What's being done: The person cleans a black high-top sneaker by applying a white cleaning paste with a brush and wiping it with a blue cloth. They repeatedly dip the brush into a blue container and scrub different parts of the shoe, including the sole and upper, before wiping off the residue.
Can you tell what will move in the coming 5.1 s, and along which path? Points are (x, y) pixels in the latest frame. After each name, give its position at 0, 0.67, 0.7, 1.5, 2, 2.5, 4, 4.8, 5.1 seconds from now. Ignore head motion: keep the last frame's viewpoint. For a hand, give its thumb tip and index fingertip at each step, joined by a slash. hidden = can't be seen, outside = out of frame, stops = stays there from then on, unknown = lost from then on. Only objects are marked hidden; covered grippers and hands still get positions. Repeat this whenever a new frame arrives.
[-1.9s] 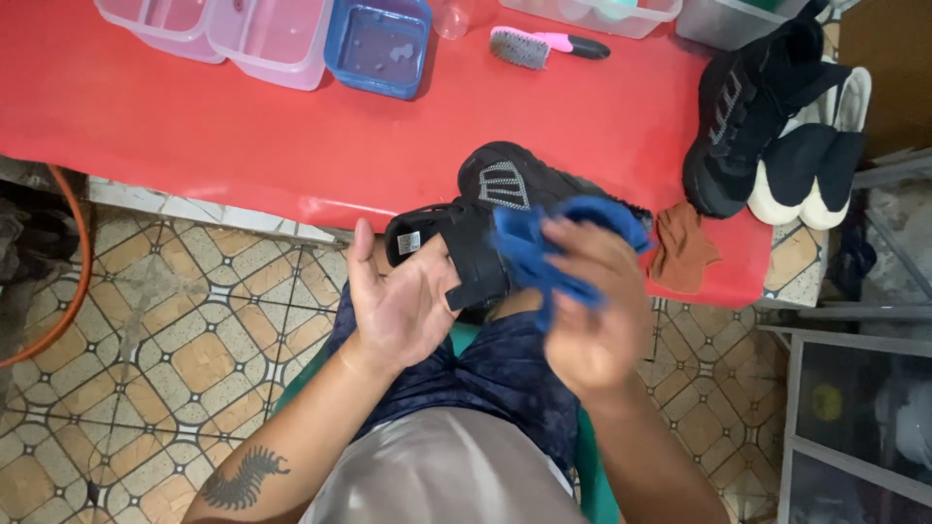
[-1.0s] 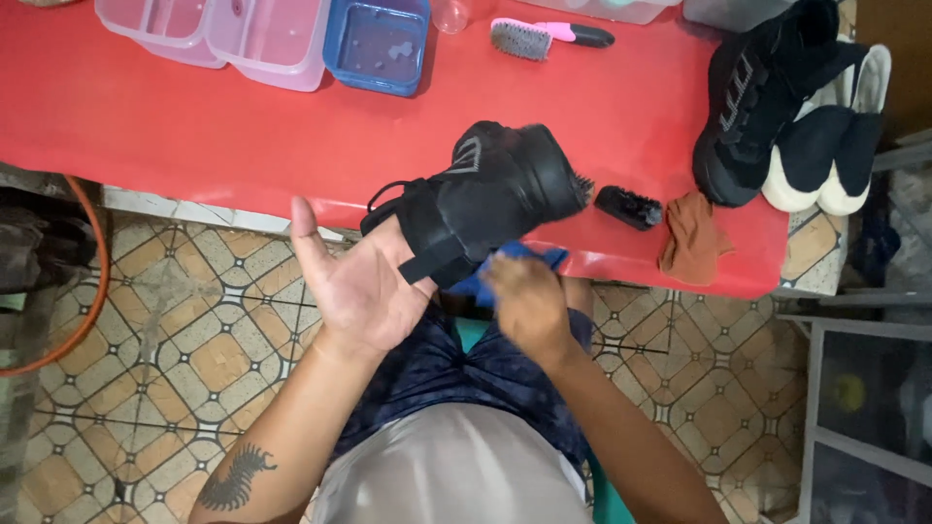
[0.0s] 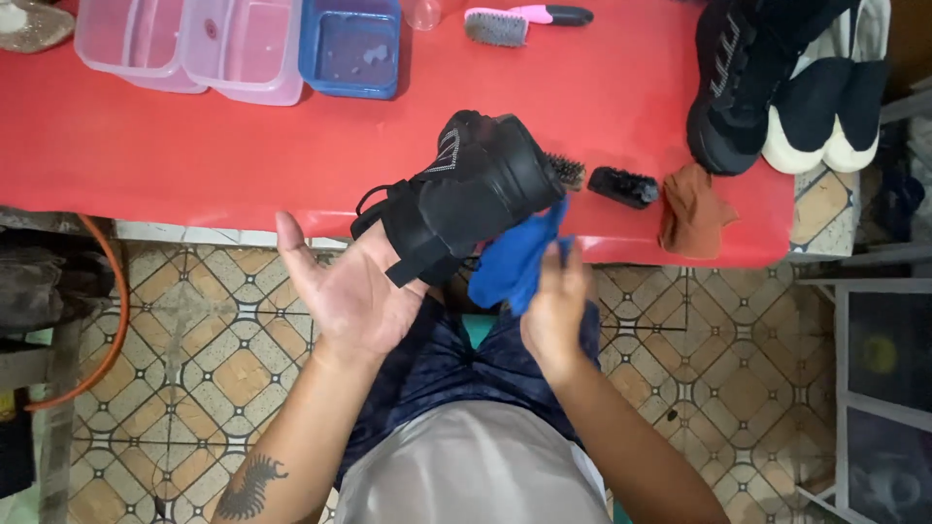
black high-top sneaker: (466, 189) (483, 217) (477, 220) (492, 223) (459, 230) (469, 203) (465, 226) (400, 135) (410, 147)
blue cloth: (517, 262) (558, 235) (537, 218) (681, 201) (506, 225) (485, 248) (560, 242) (639, 90) (640, 96)
wooden scrub brush: (564, 172) (564, 172) (564, 172) (564, 172) (564, 172) (564, 172) (564, 172) (564, 172) (550, 154)
left hand: (276, 218)/(414, 190) (357, 246)/(485, 218) (359, 247)/(485, 219) (331, 240)/(469, 212) (326, 242)/(469, 222) (338, 235)/(477, 217) (318, 241)/(452, 220) (291, 176)/(349, 134) (305, 165)/(358, 139)
right hand: (536, 247)/(525, 249) (554, 273)/(563, 254) (529, 270)/(538, 245) (693, 247)/(674, 217) (489, 256)/(494, 230) (506, 307)/(467, 226) (591, 262)/(585, 245) (589, 151)/(613, 103) (561, 203)/(578, 163)

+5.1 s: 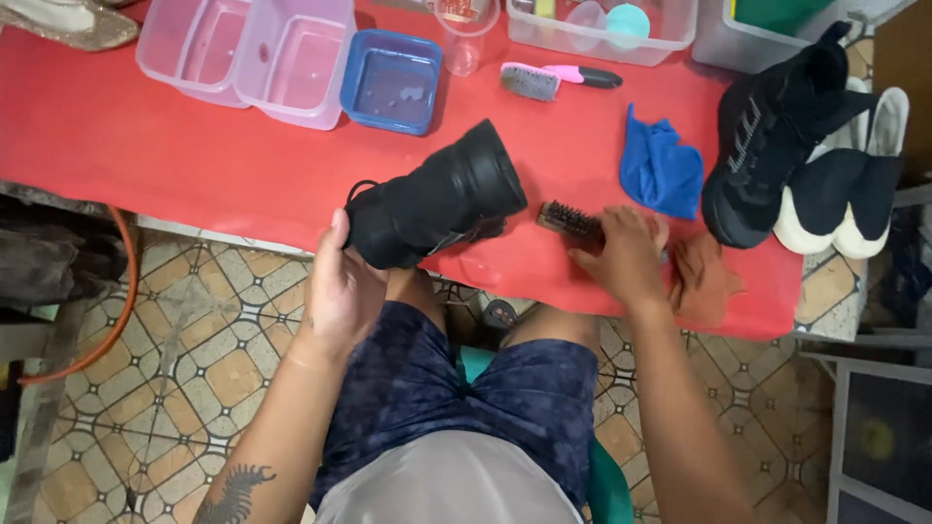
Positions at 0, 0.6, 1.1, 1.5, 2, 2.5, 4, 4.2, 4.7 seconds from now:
black high-top sneaker: (440, 199) (408, 199) (381, 218) (376, 222) (397, 224) (373, 180) (505, 216) stops
wooden scrub brush: (571, 223) (584, 183) (359, 26) (334, 61) outside (495, 60) (619, 196) (610, 198) (611, 218)
left hand: (341, 206)/(393, 186) (347, 225)/(395, 204) (328, 259)/(366, 233) (321, 264)/(369, 242) (350, 259)/(386, 300) (356, 203)/(372, 249) (515, 170)/(521, 137) (512, 166)/(519, 150) (488, 195)/(447, 125)
right hand: (573, 257)/(595, 220) (608, 206)/(631, 191) (395, 72)/(388, 21) (377, 102)/(361, 80) outside (555, 67)/(566, 38) (641, 198)/(613, 190) (638, 205)/(611, 189) (642, 213)/(615, 198)

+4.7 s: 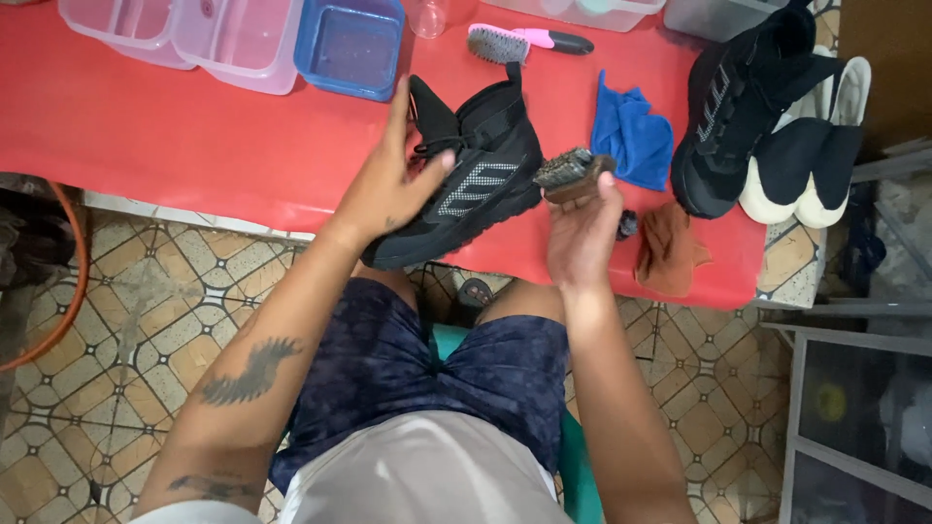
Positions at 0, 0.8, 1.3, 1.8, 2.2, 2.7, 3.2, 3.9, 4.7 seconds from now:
black high-top sneaker: (469, 178) (452, 172) stops
wooden scrub brush: (574, 175) (485, 209) (511, 179) (455, 223) (447, 225) (470, 210) (472, 203) (449, 218) (485, 194)
left hand: (451, 157)/(405, 82) (413, 274)/(397, 214) (413, 266)/(396, 215) (410, 266)/(397, 218) (406, 262)/(394, 214) (409, 262)/(394, 214) (410, 270)/(394, 219) stops
right hand: (609, 176)/(582, 162) (453, 239)/(488, 183) (464, 215)/(488, 164) (435, 250)/(450, 196) (435, 258)/(440, 213) (443, 235)/(472, 186) (431, 235)/(456, 189) (424, 246)/(451, 192) (446, 233)/(471, 181)

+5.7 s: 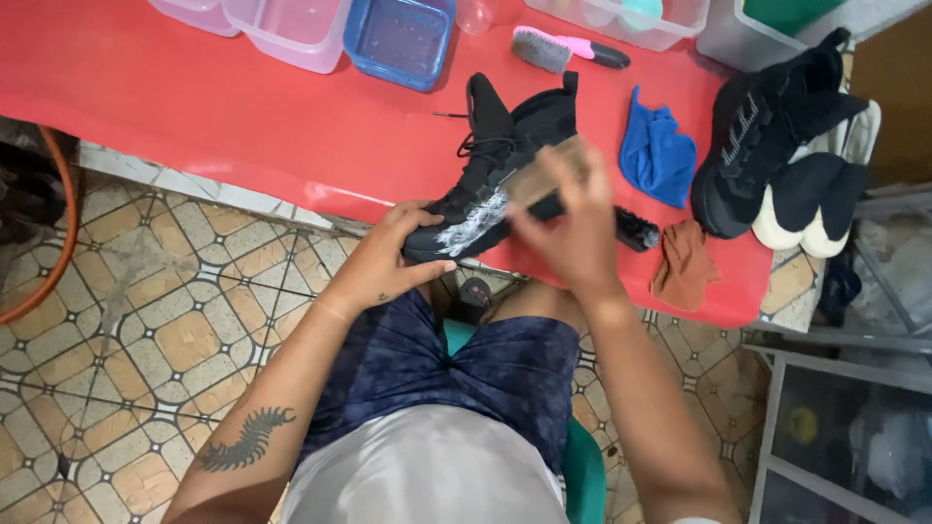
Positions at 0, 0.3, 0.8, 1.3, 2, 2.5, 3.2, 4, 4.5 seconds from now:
wooden scrub brush: (545, 173) (527, 181) (531, 165) (493, 205) (531, 165) (494, 206) (539, 176) (542, 154) (549, 149)
right hand: (502, 218)/(531, 156) (497, 228)/(528, 157) (494, 214)/(519, 147) (479, 244)/(497, 177) (489, 214)/(521, 151) (481, 246)/(499, 176) (507, 216)/(551, 155) (513, 207)/(538, 136) (525, 182)/(554, 126)

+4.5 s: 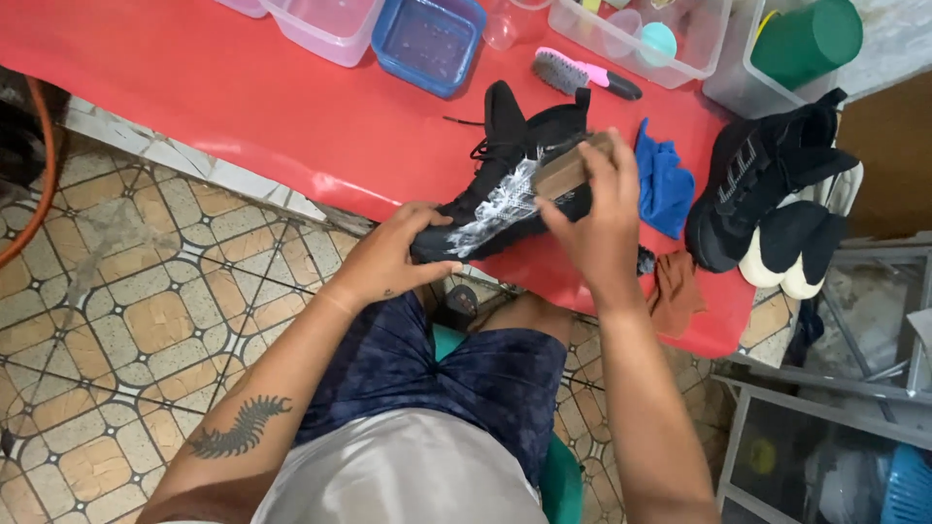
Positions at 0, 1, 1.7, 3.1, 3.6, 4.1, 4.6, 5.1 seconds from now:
black high-top sneaker: (502, 182) (515, 188) (522, 181) stops
wooden scrub brush: (569, 169) (564, 196) (532, 225) (510, 228) (477, 236) (519, 214) (554, 222) (610, 189)
right hand: (540, 198)/(579, 148) (540, 215)/(592, 171) (510, 249)/(557, 201) (469, 245)/(524, 213) (454, 261)/(494, 207) (481, 241)/(532, 191) (533, 245)/(576, 199) (576, 212)/(626, 178)

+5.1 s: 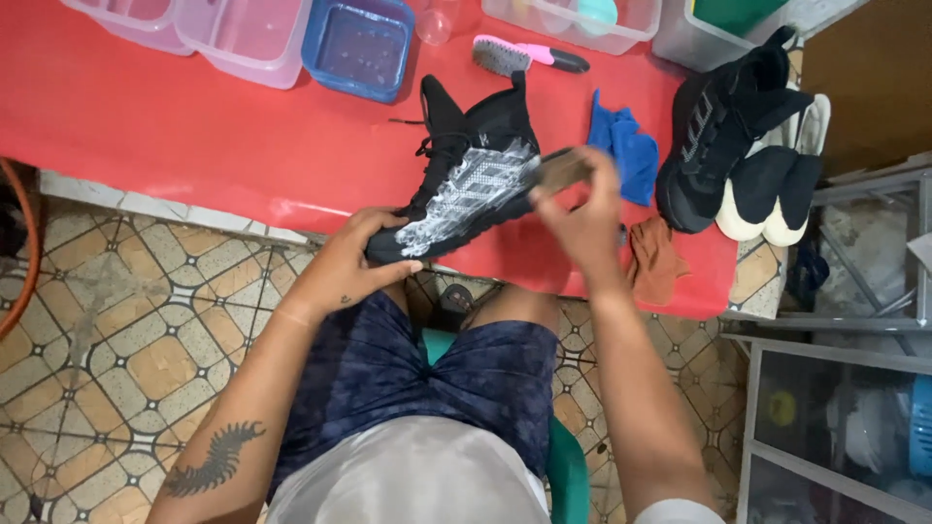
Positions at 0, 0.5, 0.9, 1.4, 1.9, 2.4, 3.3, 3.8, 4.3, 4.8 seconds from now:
wooden scrub brush: (562, 170) (536, 163) (525, 169) (563, 140) (533, 148) (526, 162) (577, 158) (563, 141) (554, 149) (568, 148)
right hand: (533, 199)/(576, 157) (511, 180)/(555, 138) (504, 192)/(548, 140) (524, 166)/(573, 128) (505, 179)/(542, 125) (506, 183)/(543, 132) (552, 168)/(590, 139) (547, 153)/(579, 127) stops

